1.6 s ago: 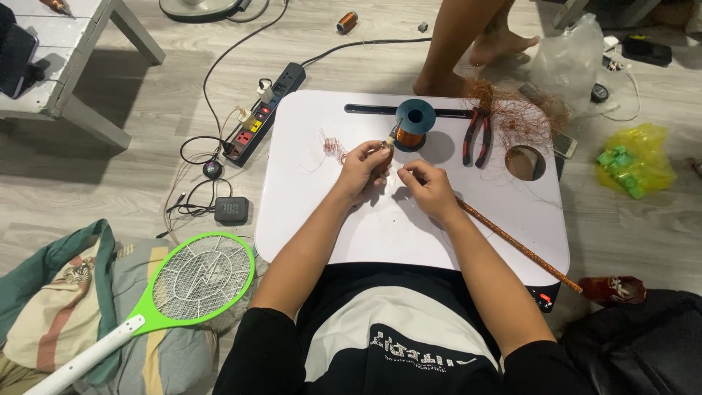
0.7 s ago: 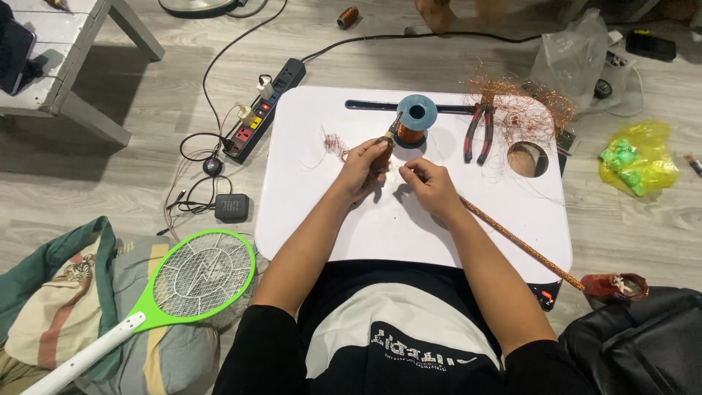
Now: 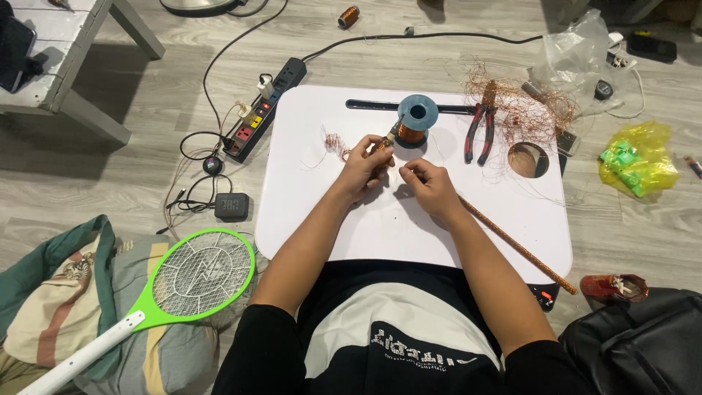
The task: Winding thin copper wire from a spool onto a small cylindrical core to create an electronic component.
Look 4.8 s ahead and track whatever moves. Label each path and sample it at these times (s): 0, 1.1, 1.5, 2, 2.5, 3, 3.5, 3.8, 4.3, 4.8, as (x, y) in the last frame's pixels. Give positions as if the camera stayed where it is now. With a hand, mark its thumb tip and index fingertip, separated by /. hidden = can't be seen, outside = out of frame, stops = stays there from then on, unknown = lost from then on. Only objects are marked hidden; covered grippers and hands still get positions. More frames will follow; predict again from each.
long rod wrapped in copper wire: (513, 242) (513, 242) hidden hidden hidden hidden (416, 175) stops
left hand: (388, 145)/(387, 145) (391, 152)/(390, 146) (385, 140)/(392, 144) (391, 146)/(392, 147) (385, 142)/(395, 143) (403, 167)/(400, 153) stops

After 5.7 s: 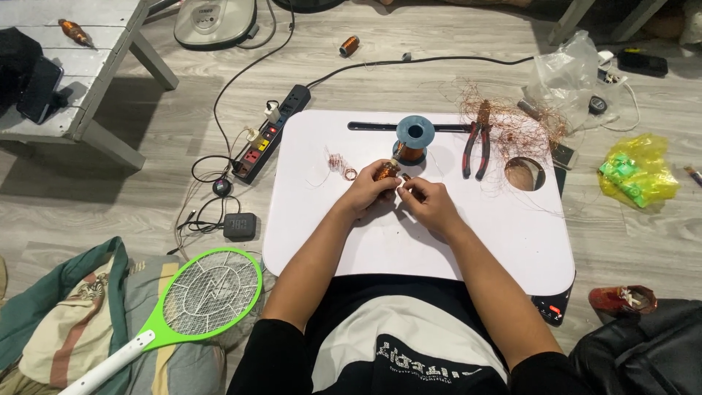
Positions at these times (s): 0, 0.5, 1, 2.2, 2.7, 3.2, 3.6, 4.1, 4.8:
small cylindrical core wound with copper wire: (386, 171) (381, 171) (384, 176) (392, 180) (391, 180) (384, 176) (377, 171) stops
long rod wrapped in copper wire: (415, 190) (431, 201) (490, 260) (575, 216) (585, 209) (591, 206) (599, 212) (585, 241) (640, 255)
left hand: (401, 182)/(399, 169) (400, 184)/(395, 169) (402, 188)/(399, 172) (409, 193)/(405, 181) (406, 192)/(403, 180) (398, 184)/(395, 174) (392, 177)/(387, 165) stops
right hand: (399, 189)/(401, 193) (422, 200)/(418, 198) (472, 211)/(466, 200) (551, 217)/(556, 228) (578, 212)/(574, 219) (575, 215)/(574, 224) (581, 208)/(613, 219) (565, 267)/(575, 240) (630, 252)/(631, 253)

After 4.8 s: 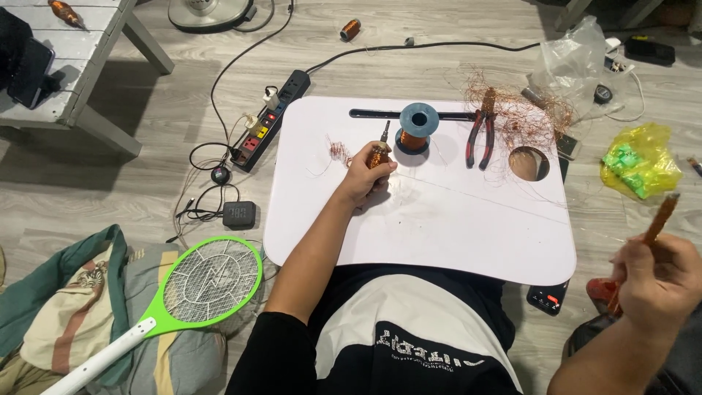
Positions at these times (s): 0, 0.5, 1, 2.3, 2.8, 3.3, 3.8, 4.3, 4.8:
small cylindrical core wound with copper wire: (377, 158) (375, 157) (356, 143) (328, 135) (326, 135) (322, 136) (307, 135) (301, 132) (293, 130)
long rod wrapped in copper wire: (646, 244) (645, 286) (693, 242) hidden hidden (697, 302) (658, 274) (616, 245) (572, 213)
left hand: (396, 164)/(387, 152) (395, 164)/(386, 152) (374, 149)/(366, 138) (350, 136)/(337, 126) (347, 134)/(334, 124) (343, 133)/(330, 128) (328, 131)/(312, 125) (319, 127)/(306, 125) (306, 127)/(298, 116)
right hand: (637, 240)/(637, 242) (692, 255)/(670, 257) (674, 233)/(670, 234) unknown

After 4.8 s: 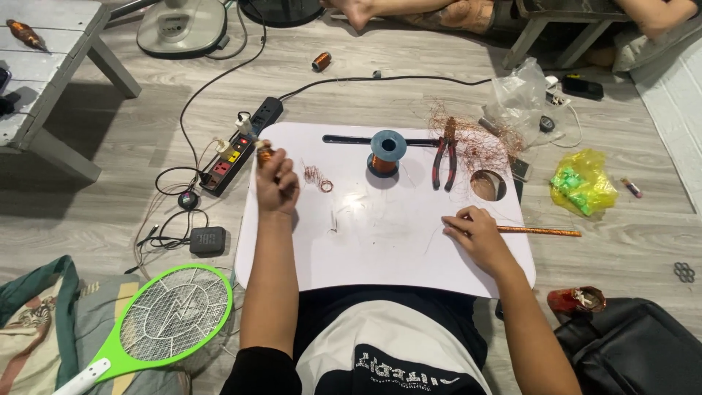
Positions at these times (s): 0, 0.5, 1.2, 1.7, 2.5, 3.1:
small cylindrical core wound with copper wire: (265, 156) (360, 181) (361, 185) (358, 190) (352, 189) (365, 185)
left hand: (278, 153)/(270, 143) (378, 190)/(370, 174) (380, 193)/(371, 173) (362, 172)/(366, 174) (347, 167)/(360, 180) (360, 172)/(369, 166)
right hand: (446, 226)/(444, 219) (367, 215)/(375, 185) (376, 209)/(373, 208) (385, 198)/(380, 200) (380, 195)/(377, 202) (380, 195)/(379, 200)

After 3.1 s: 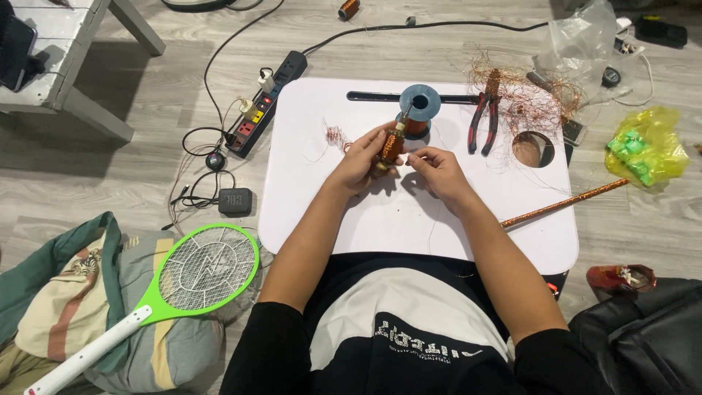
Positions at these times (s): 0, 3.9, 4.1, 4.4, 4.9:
small black and green cigarette pack: hidden hidden (695, 138) (681, 94) (533, 94)
left hand: (387, 131)/(397, 125) (401, 159)/(398, 142) stops

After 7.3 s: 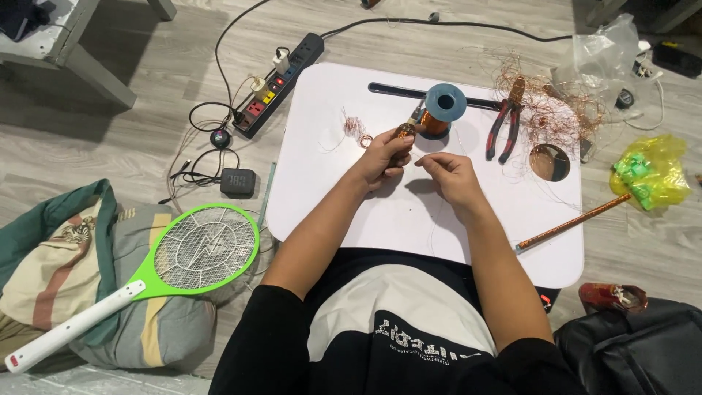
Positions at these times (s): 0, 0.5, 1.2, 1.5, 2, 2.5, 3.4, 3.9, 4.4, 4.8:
left hand: (414, 137)/(417, 133) (404, 122)/(416, 140) (411, 133)/(413, 137) (408, 129)/(412, 133) (414, 144)/(409, 143) (401, 125)/(411, 136) (406, 128)/(409, 139) (412, 136)/(415, 139) (412, 132)/(405, 139) (409, 128)/(416, 142)
right hand: (425, 155)/(418, 162) (420, 155)/(416, 158) (412, 163)/(411, 164) (412, 163)/(411, 164) (411, 167)/(410, 172) (412, 157)/(410, 164) (407, 162)/(406, 167) (407, 163)/(407, 169) stops

